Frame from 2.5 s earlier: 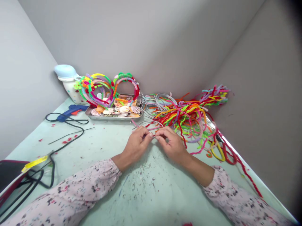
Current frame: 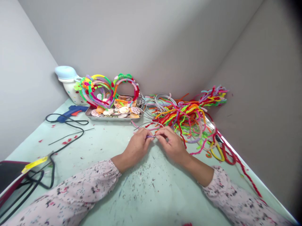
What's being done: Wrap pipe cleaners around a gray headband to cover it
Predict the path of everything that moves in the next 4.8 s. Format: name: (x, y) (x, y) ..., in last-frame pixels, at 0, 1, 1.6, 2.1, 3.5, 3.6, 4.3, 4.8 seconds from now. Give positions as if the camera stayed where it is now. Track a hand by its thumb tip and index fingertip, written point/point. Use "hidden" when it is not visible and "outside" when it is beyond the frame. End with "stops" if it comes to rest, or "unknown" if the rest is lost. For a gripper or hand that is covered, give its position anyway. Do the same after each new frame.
gray headband with purple-wrapped end: (153, 124) (155, 122) (156, 120) (156, 121) (166, 117) (167, 117) (160, 117) (157, 115)
pink pipe cleaner: (135, 126) (135, 124) (135, 126) (136, 126) (149, 131) (150, 130) (145, 130) (137, 126)
left hand: (153, 137)/(153, 139) (149, 133)/(152, 132) (152, 135)/(154, 135) (153, 136)/(155, 136) (148, 130)/(151, 126) (149, 131)/(152, 126) (147, 132)/(150, 126) (152, 135)/(158, 131)
right hand: (159, 136)/(156, 136) (162, 132)/(160, 130) (157, 134)/(156, 136) (158, 132)/(158, 137) (168, 129)/(166, 130) (169, 130)/(167, 130) (159, 132)/(159, 134) (160, 131)/(158, 135)

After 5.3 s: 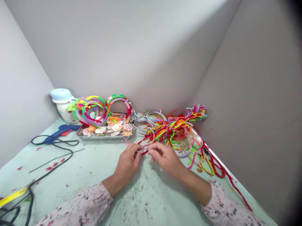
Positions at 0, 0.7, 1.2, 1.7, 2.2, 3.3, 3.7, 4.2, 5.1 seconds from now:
gray headband with purple-wrapped end: (147, 136) (148, 140) (148, 140) (148, 140) (148, 139) (148, 138) (147, 138) (149, 136) (141, 130)
pink pipe cleaner: (129, 144) (128, 143) (128, 142) (128, 142) (128, 142) (128, 143) (128, 142) (129, 142) (144, 144)
left hand: (141, 151)/(145, 149) (143, 153)/(145, 153) (142, 153)/(144, 153) (143, 152)/(144, 152) (142, 152)/(144, 152) (142, 150)/(143, 148) (142, 149)/(143, 148) (142, 149)/(143, 146) (136, 139)/(135, 139)
right hand: (151, 150)/(148, 151) (178, 123)/(173, 121) (175, 131)/(172, 130) (174, 133)/(174, 134) (175, 126)/(174, 129) (179, 126)/(174, 123) (175, 132)/(173, 129) (178, 126)/(178, 127) (168, 134)/(165, 135)

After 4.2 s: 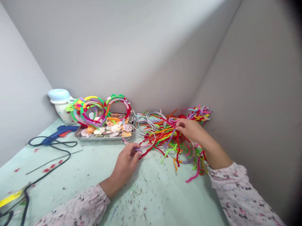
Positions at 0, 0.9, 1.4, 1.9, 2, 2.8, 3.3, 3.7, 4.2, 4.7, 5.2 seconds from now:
gray headband with purple-wrapped end: (147, 138) (139, 132) (138, 133) (139, 136) (138, 137) (142, 136) (142, 137) (142, 136) (141, 136) stops
pink pipe cleaner: (127, 144) (142, 146) (142, 146) (141, 145) (141, 147) stops
left hand: (140, 152)/(141, 148) (133, 142)/(133, 141) (134, 143)/(133, 142) (134, 144)/(132, 143) (132, 143)/(130, 142) (132, 143)/(130, 144) stops
right hand: (178, 127)/(177, 128) (167, 135)/(164, 137) (163, 135)/(163, 137) (163, 136)/(162, 138) (162, 135)/(162, 137) (165, 130)/(165, 131) (169, 127)/(167, 128) (172, 123)/(170, 122) (171, 125)/(169, 122) (173, 122)/(171, 114) (187, 124)/(185, 122)

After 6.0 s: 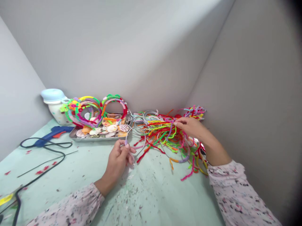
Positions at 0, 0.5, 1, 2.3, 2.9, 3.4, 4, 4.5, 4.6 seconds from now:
right hand: (176, 122)/(174, 125) (176, 123)/(173, 121) (176, 125)/(175, 125) (187, 127)/(185, 127) (187, 128)/(185, 129) (184, 120)/(181, 120) (179, 126)/(179, 127) (187, 109)/(182, 116) (185, 110)/(179, 117)

